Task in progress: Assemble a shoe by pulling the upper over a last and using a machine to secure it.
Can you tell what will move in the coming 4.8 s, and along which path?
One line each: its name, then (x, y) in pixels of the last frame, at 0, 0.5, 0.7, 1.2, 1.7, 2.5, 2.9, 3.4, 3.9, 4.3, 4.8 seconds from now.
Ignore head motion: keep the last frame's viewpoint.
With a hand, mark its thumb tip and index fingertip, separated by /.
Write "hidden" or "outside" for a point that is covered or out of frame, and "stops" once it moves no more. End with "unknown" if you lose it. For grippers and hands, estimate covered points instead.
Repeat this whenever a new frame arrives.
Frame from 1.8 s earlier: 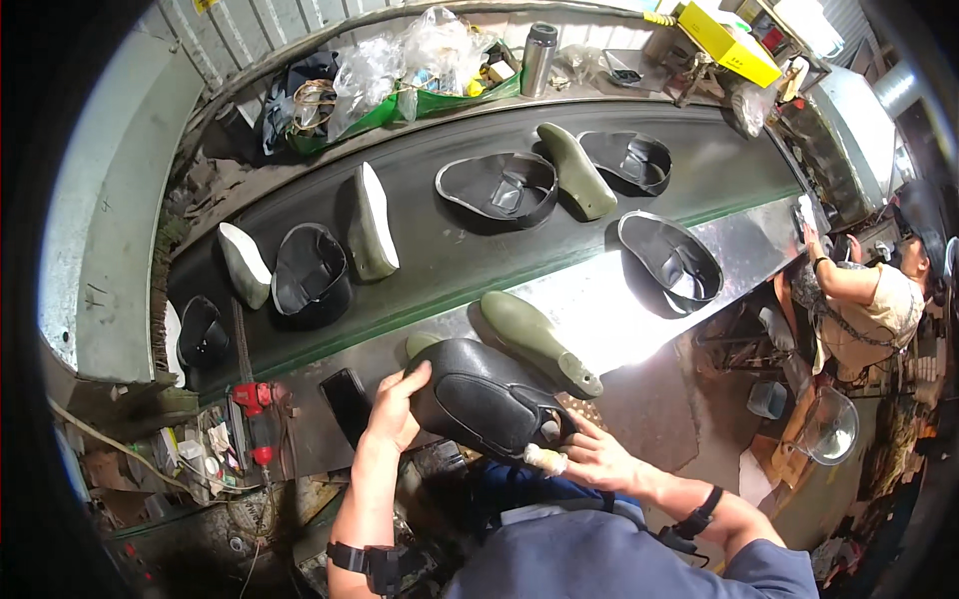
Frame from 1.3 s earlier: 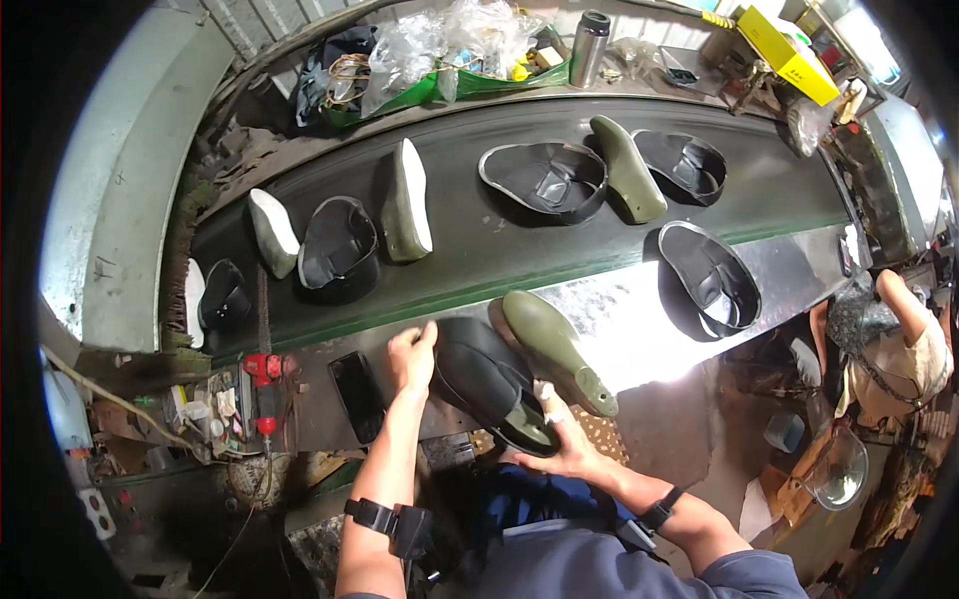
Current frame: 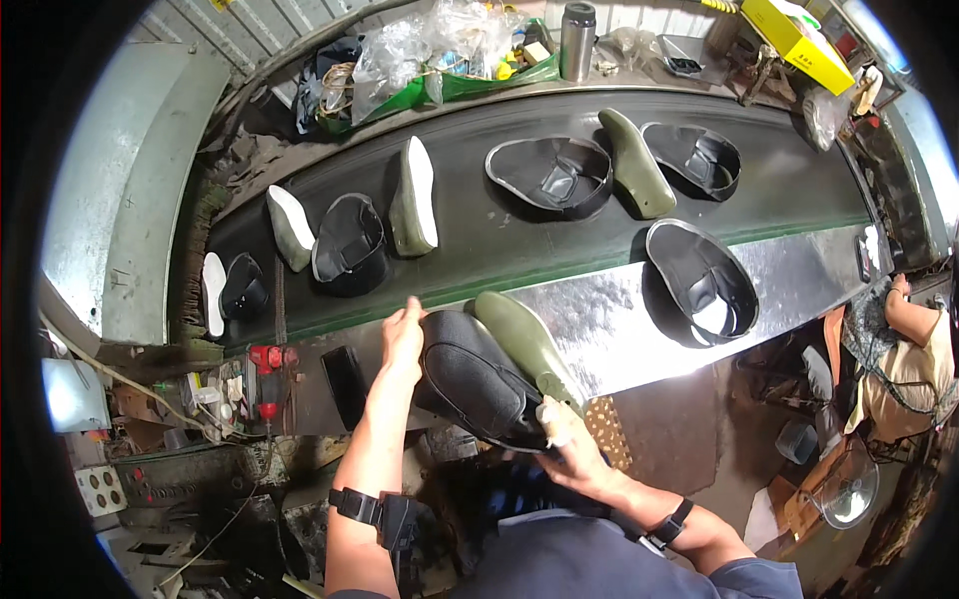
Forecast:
black leather shoe upper: (477, 382) (581, 342) (538, 365) (516, 348) stops
black leather shoe upper: (700, 280) (700, 280) (700, 280) (703, 279) (667, 286) (410, 424) (409, 389) (422, 397) (364, 471) outside outside
green shoe last: (454, 401) (468, 402) (440, 393) (434, 392) (442, 387) (442, 387) (442, 387) (463, 437) (451, 502) outside outside
left hand: (411, 298)/(425, 315) (502, 396)/(447, 370) (466, 403)/(427, 362) (448, 393)/(418, 371) (391, 387)/(378, 371) (370, 380)/(379, 370) (376, 335)/(383, 338) (412, 353)/(383, 349) (339, 416)/(330, 414) (286, 574)/(282, 572) outside
right hand: (540, 450)/(541, 419) (617, 428)/(672, 368) (564, 446)/(606, 391) (730, 322)/(744, 328) (747, 324)/(723, 319) (491, 502)/(476, 491) (470, 483)/(459, 472) (472, 467)/(478, 415) (422, 447)/(452, 408) (346, 581)/(336, 568) outside

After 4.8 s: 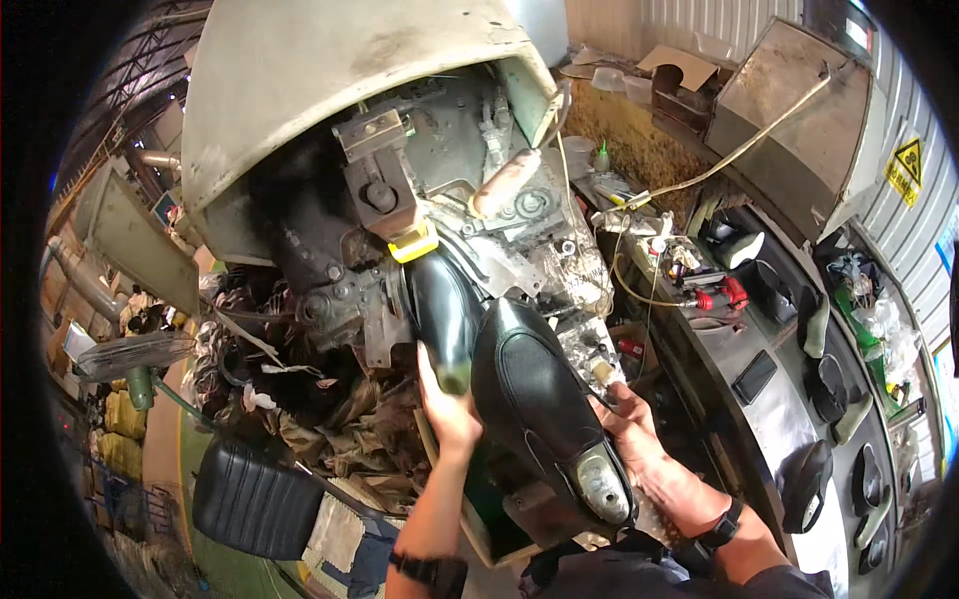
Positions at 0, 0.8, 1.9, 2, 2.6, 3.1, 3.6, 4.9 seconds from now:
black leather shoe upper: (536, 392) (436, 305) (451, 320) (457, 328) (461, 313) stops
green shoe last: (599, 484) (491, 385) (478, 376) (485, 385) (492, 377) stops
black shoe on green last: (444, 322) hidden hidden hidden (489, 497) (531, 434) (827, 537) hidden
green shoe last: (872, 520) (872, 520) (872, 520) (872, 520) (872, 520) (872, 520) (872, 520) (872, 562)
left hand: (473, 374)/(425, 344) (433, 365)/(444, 368) (428, 373)/(445, 368) (450, 392)/(458, 392) (496, 505)/(479, 476) (417, 354)/(451, 341) (814, 476)/(811, 474) (843, 533)/(839, 528)
right hand: (592, 400)/(589, 387) (503, 342)/(506, 330) (502, 331)/(502, 330) (509, 334)/(512, 336) (613, 350)/(624, 341) (571, 514)/(600, 428) (827, 565)/(828, 554) (842, 580)/(858, 580)

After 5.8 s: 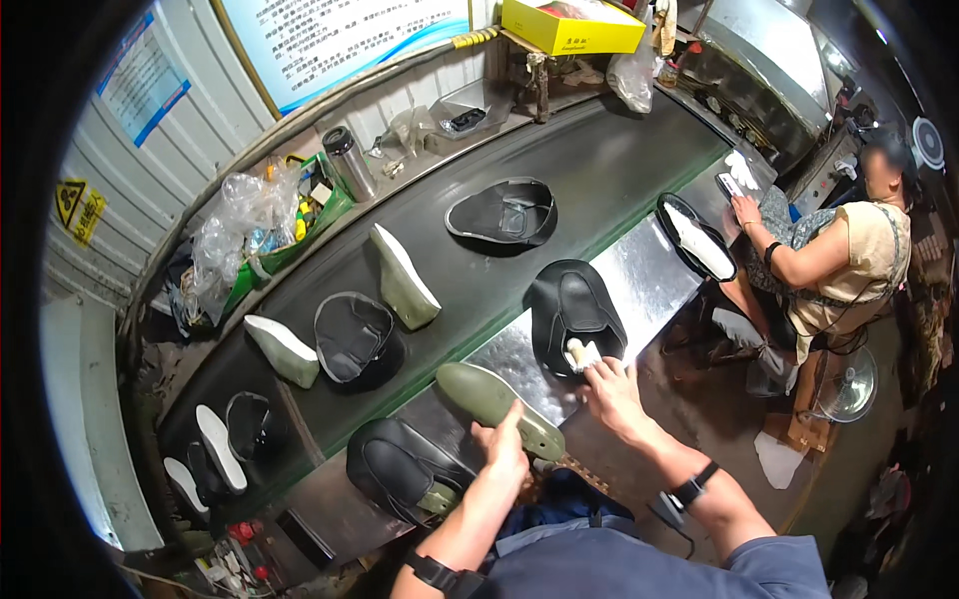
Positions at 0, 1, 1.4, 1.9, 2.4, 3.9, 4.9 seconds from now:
green shoe last: (499, 409) (564, 455) (562, 484) outside outside outside outside
black leather shoe upper: (575, 316) (519, 416) (495, 442) outside hidden hidden hidden
left hand: (513, 405)/(479, 406) (488, 374)/(455, 382) (457, 390)/(444, 397) outside unknown
right hand: (586, 384)/(592, 371) (563, 478)/(570, 431) (572, 464)/(569, 397) outside outside outside outside

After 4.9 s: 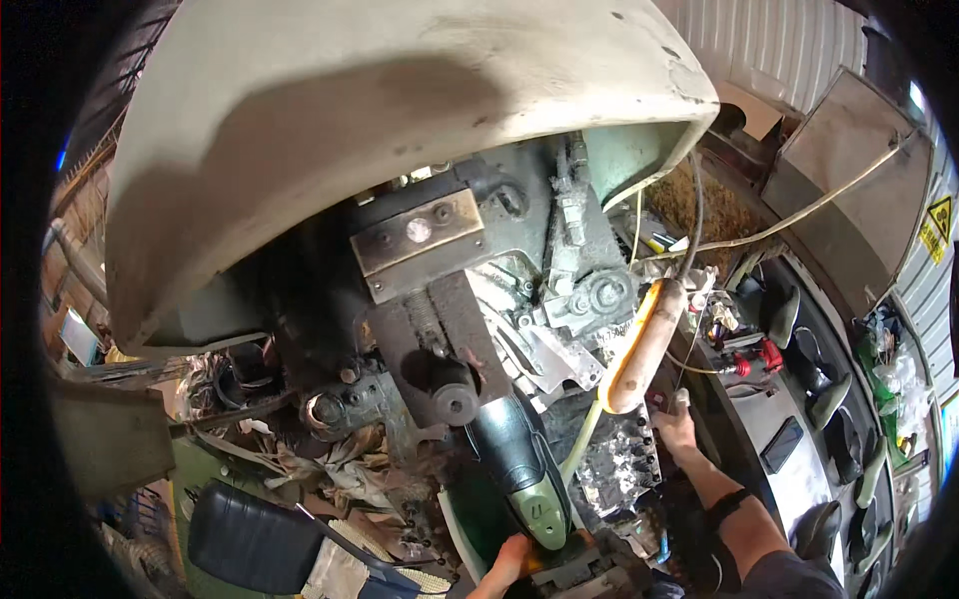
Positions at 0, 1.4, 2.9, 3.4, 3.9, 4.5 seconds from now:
black leather shoe upper: (817, 530) (817, 530) (800, 550) (817, 543) (792, 550) (630, 523)
black leather shoe upper: (532, 566) (855, 592) hidden hidden hidden hidden
green shoe last: (846, 582) (846, 582) (804, 582) (825, 584) outside outside
green shoe last: (541, 512) (541, 512) (541, 512) (541, 512) (541, 512) (523, 473)
left hand: (538, 546)/(537, 534) (744, 485)/(744, 476) (817, 524)/(810, 505) (839, 504)/(829, 502) (824, 492)/(805, 491) (552, 466)/(482, 442)
right hand: (652, 420)/(676, 397) outside/(794, 580) (768, 597)/(797, 577) (824, 567)/(819, 556) (804, 552)/(810, 528) (688, 526)/(685, 508)

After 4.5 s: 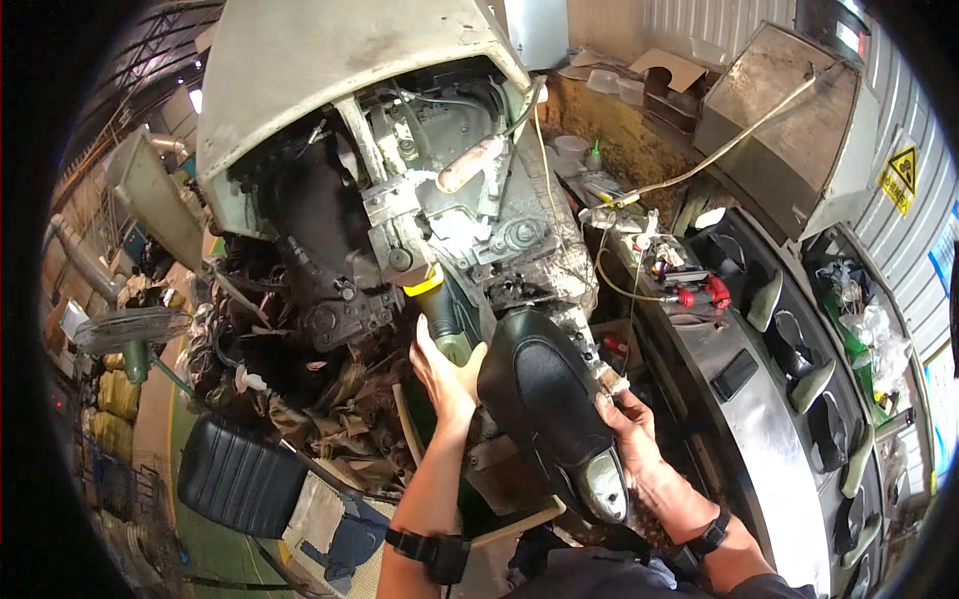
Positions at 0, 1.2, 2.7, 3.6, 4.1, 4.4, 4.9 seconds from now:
black leather shoe upper: (544, 392) (443, 318) (448, 319) (442, 301) stops
green shoe last: (602, 485) (488, 394) (462, 365) stops
left hand: (479, 346)/(419, 315) (422, 356)/(444, 349) (420, 339)/(436, 340) (416, 452)/(398, 440) (425, 391)/(424, 387) (424, 337)/(438, 338) (423, 344)/(443, 332)
right hand: (600, 399)/(599, 384) (502, 331)/(502, 319) (482, 306)/(491, 299) (488, 310)/(495, 303) (486, 314)/(491, 305) (488, 313)/(502, 302) (485, 314)/(497, 299)

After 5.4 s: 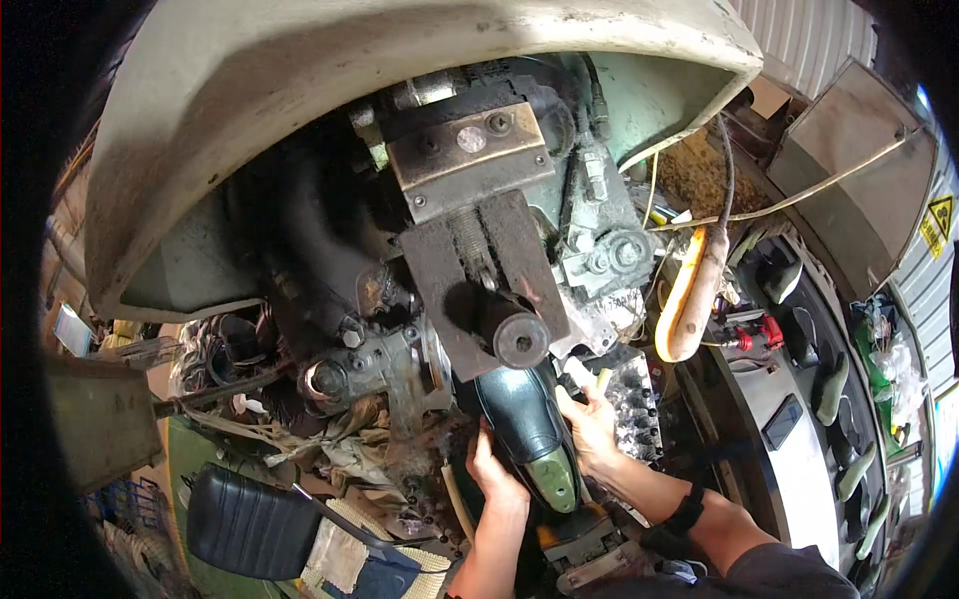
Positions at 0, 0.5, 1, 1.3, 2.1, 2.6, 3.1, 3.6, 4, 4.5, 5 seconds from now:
black leather shoe upper: (521, 415) (518, 413) (523, 388) (523, 388) hidden hidden hidden hidden hidden hidden hidden
black leather shoe upper: hidden hidden (526, 549) outside (813, 586) hidden hidden hidden hidden hidden hidden
green shoe last with white insole: hidden hidden hidden hidden hidden hidden hidden (864, 582) (824, 579) hidden hidden
black leather shoe upper: hidden hidden hidden hidden (856, 593) (856, 593) (856, 593) (856, 593) (863, 575) (808, 579) (808, 579)
black leather shoe upper: hidden hidden hidden hidden (856, 591) (856, 591) (856, 591) (856, 591) (856, 591) (856, 591) outside
left hand: (476, 423)/(495, 412) (562, 502)/(559, 482) (539, 555)/(524, 532) (324, 578)/(340, 546) (814, 544)/(804, 546) (803, 572)/(799, 566) (820, 590)/(819, 583) outside/(850, 585) (815, 582)/(814, 567) (865, 571)/(863, 557) (883, 551)/(873, 555)
right hand: (559, 392)/(567, 368) (560, 390)/(561, 377) (663, 388)/(696, 356) outside/(584, 570) outside unknown

